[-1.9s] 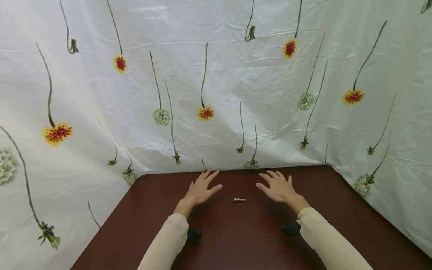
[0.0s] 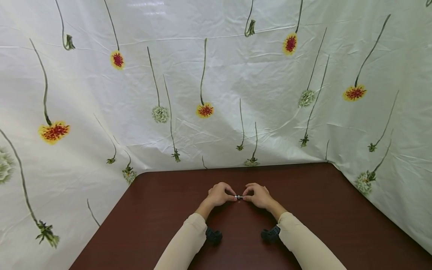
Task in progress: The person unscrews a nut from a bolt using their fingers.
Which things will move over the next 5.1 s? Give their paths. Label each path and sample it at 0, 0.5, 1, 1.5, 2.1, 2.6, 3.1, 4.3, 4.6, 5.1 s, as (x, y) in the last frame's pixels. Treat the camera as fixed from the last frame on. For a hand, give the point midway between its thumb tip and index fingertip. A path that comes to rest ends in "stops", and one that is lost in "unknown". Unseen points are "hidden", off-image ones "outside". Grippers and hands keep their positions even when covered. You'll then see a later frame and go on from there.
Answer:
silver metal bolt: (240, 198) (240, 193) (240, 184) (240, 173) stops
small silver nut: (238, 198) (238, 193) (238, 184) (238, 173) stops
left hand: (228, 197) (228, 193) (228, 184) (229, 173) stops
right hand: (235, 197) (234, 193) (234, 184) (234, 172) (229, 172) stops

